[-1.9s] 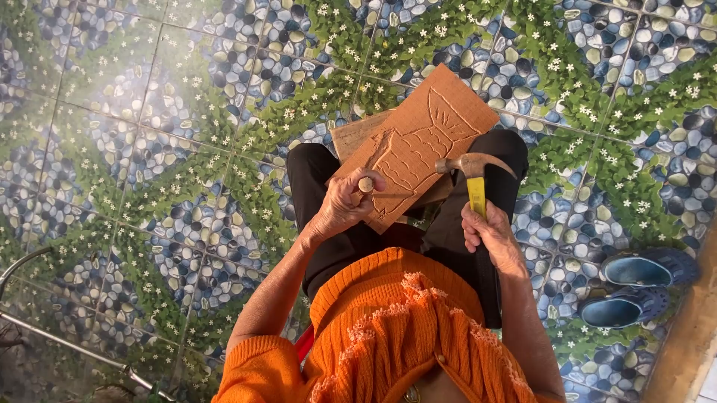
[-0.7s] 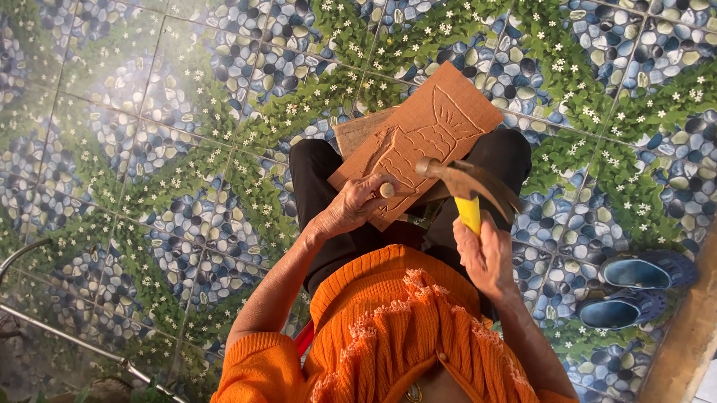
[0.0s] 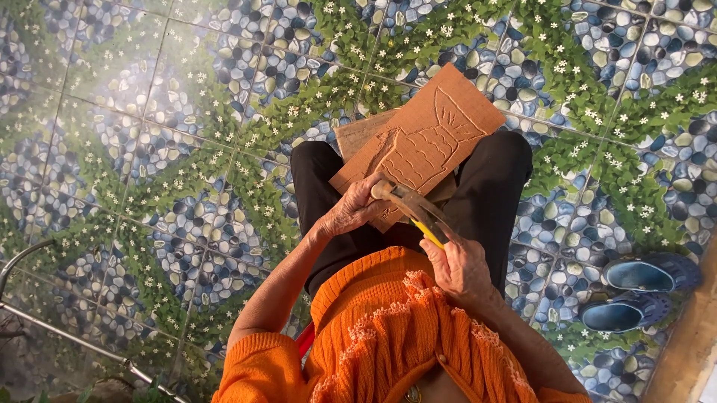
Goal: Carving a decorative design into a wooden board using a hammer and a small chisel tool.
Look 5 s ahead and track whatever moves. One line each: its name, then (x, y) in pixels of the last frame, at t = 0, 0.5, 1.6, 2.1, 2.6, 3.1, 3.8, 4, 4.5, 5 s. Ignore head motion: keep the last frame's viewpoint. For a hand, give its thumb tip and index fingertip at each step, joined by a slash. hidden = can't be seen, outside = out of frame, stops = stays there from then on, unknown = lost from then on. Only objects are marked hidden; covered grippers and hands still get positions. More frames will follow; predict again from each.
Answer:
yellow-handled claw hammer: (430, 231) (427, 227) (437, 220) (447, 219) (436, 219) (444, 216) (490, 235) (483, 237) stops
wooden-handled chisel: (373, 196) (374, 190) (375, 188) (373, 188) (373, 189) (376, 193) (411, 218) (412, 217) (415, 211) (413, 209)
left hand: (391, 204)/(392, 192) (393, 200)/(391, 186) (398, 197)/(395, 185) (404, 193)/(397, 185) (397, 195)/(391, 185) (401, 200)/(393, 194) (438, 230)/(429, 227) (440, 228)/(430, 225) (438, 218)/(431, 215) (436, 218)/(430, 212)
right hand: (424, 246)/(431, 230) (425, 242)/(429, 229) (435, 238)/(438, 217) (444, 236)/(448, 229) (433, 241)/(441, 234) (439, 244)/(444, 232) (479, 253)/(491, 245) (475, 253)/(482, 249) (470, 258)/(486, 246) (469, 258)/(481, 249)

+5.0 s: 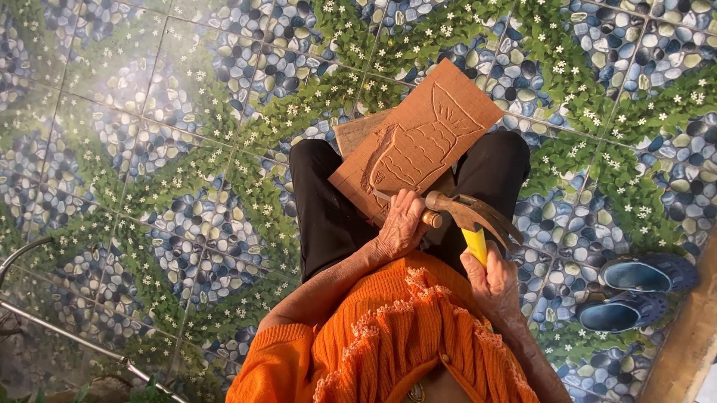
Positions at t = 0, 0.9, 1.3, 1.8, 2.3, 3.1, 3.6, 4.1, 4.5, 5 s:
yellow-handled claw hammer: (475, 241) (465, 244) (504, 252) (497, 249) (466, 241) (475, 234) (472, 227) (488, 217) (480, 233) (480, 221)
wooden-handled chisel: (408, 208) (400, 202) (404, 201) (404, 200) (398, 195) stops
left hand: (431, 217)/(425, 211) (420, 204)/(420, 206) (425, 206)/(421, 203) (426, 204)/(422, 201) (415, 197)/(416, 194) (411, 192)/(413, 193) (409, 191)/(409, 193) (419, 198)/(413, 193) (426, 200)/(421, 196) (420, 195)/(417, 191)
right hand: (463, 258)/(476, 248) (463, 263)/(464, 273) (489, 264)/(490, 260) (482, 262)/(483, 257) (462, 257)/(466, 270) (464, 250)/(462, 248) (467, 245)/(469, 261) (483, 239)/(485, 240) (473, 253)/(477, 244) (467, 243)/(476, 246)

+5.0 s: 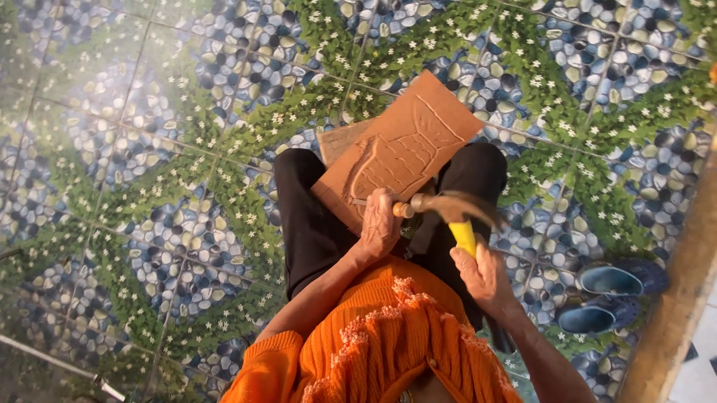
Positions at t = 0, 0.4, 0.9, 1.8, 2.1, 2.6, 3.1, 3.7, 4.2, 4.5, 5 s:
yellow-handled claw hammer: (462, 233) (478, 232) (456, 223) (648, 302) (486, 231) (480, 228) (482, 228) (494, 238) (508, 233) (455, 238) (478, 225)
wooden-handled chisel: (384, 206) (385, 204) (387, 210) (398, 222) (397, 219) (395, 211) (393, 207) (389, 196) stops
left hand: (404, 208)/(400, 203) (410, 210)/(399, 200) (407, 221)/(398, 208) (435, 219)/(419, 221) (429, 219)/(416, 217) (426, 209)/(413, 209) (422, 203)/(409, 203) (415, 191)/(404, 189) (412, 190)/(401, 190) (412, 191)/(403, 190) (412, 198)/(404, 193)
right hand: (450, 254)/(459, 257) (474, 248)/(458, 251) (443, 240)/(446, 245) (621, 290)/(597, 292) (477, 241)/(472, 253) (471, 238)/(470, 249) (472, 239)/(470, 252) (477, 244)/(471, 256) (487, 240)/(477, 250) (448, 256)/(453, 254) (468, 240)/(464, 256)

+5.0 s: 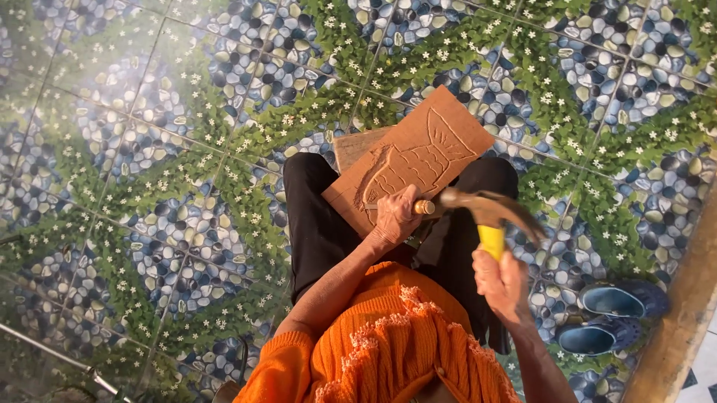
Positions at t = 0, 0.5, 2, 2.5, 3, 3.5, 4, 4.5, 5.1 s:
yellow-handled claw hammer: (491, 237) (499, 232) (512, 230) (509, 232) (504, 233) (475, 228) (458, 222) (463, 226) (463, 227)
wooden-handled chisel: (401, 207) (404, 203) (421, 222) (425, 219) (428, 206) (365, 145) (365, 152) (371, 156) (380, 168)
left hand: (424, 207)/(416, 202) (427, 205)/(420, 197) (452, 221)/(447, 220) (454, 221)/(454, 216) (465, 216)/(451, 196) (337, 101)/(368, 108) (339, 101)/(369, 104) (371, 125)/(394, 129) (405, 159)/(399, 162)
right hand: (481, 252)/(475, 268) (486, 245)/(485, 252) (499, 244)/(494, 252) (496, 244)/(493, 253) (491, 246)/(488, 257) (464, 243)/(461, 249) (458, 237)/(449, 244) (455, 243)/(450, 243) (454, 244)/(450, 243)

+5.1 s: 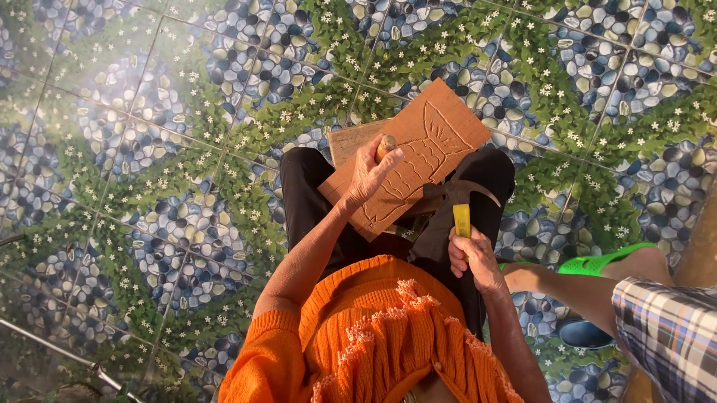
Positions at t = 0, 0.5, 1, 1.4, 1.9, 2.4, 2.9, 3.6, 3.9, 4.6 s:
yellow-handled claw hammer: (462, 219) (461, 218) (461, 218) (512, 202) (517, 195) (485, 199) (474, 198) (489, 203) (542, 190) (466, 199)
wooden-handled chisel: (376, 160) (379, 160) (384, 171) (395, 186) (399, 185) (396, 186) (398, 186) (405, 181) (401, 182) (392, 183)
left hand: (401, 150)/(395, 154) (403, 154)/(396, 158) (409, 166)/(401, 166) (421, 178)/(407, 177) (425, 179)/(411, 178) (423, 177)/(410, 176) (425, 177)/(412, 177) (431, 170)/(419, 171) (425, 168)/(415, 171) (418, 172)/(403, 175)
right hand: (452, 237)/(448, 236) (452, 238)/(448, 236) (452, 238)/(449, 236) (494, 215)/(484, 220) (492, 209)/(486, 215) (485, 209)/(484, 212) (465, 213)/(464, 219) (478, 212)/(477, 220) (523, 198)/(516, 217) (466, 211)/(464, 217)

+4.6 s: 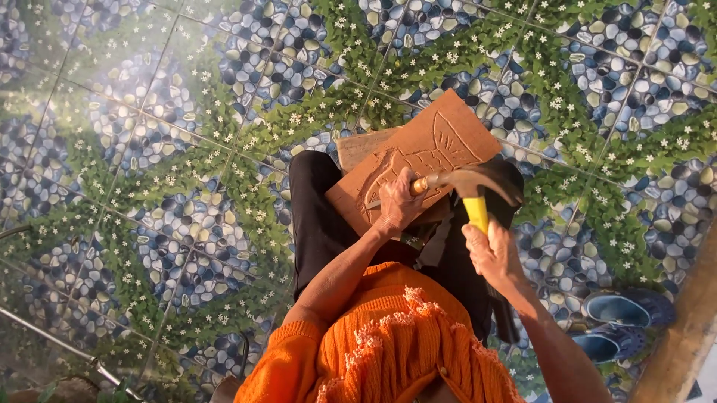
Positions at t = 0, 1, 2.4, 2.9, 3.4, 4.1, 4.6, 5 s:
yellow-handled claw hammer: (476, 213) (479, 212) (483, 224) (485, 201) (579, 178) (480, 187) (486, 193) (539, 177)
right hand: (476, 225)/(473, 230) (498, 224)/(496, 227) (477, 240)/(473, 244) (485, 216)/(481, 222) (543, 193)/(533, 208) (499, 187)/(491, 202) (485, 202)/(484, 208) (513, 193)/(512, 208)

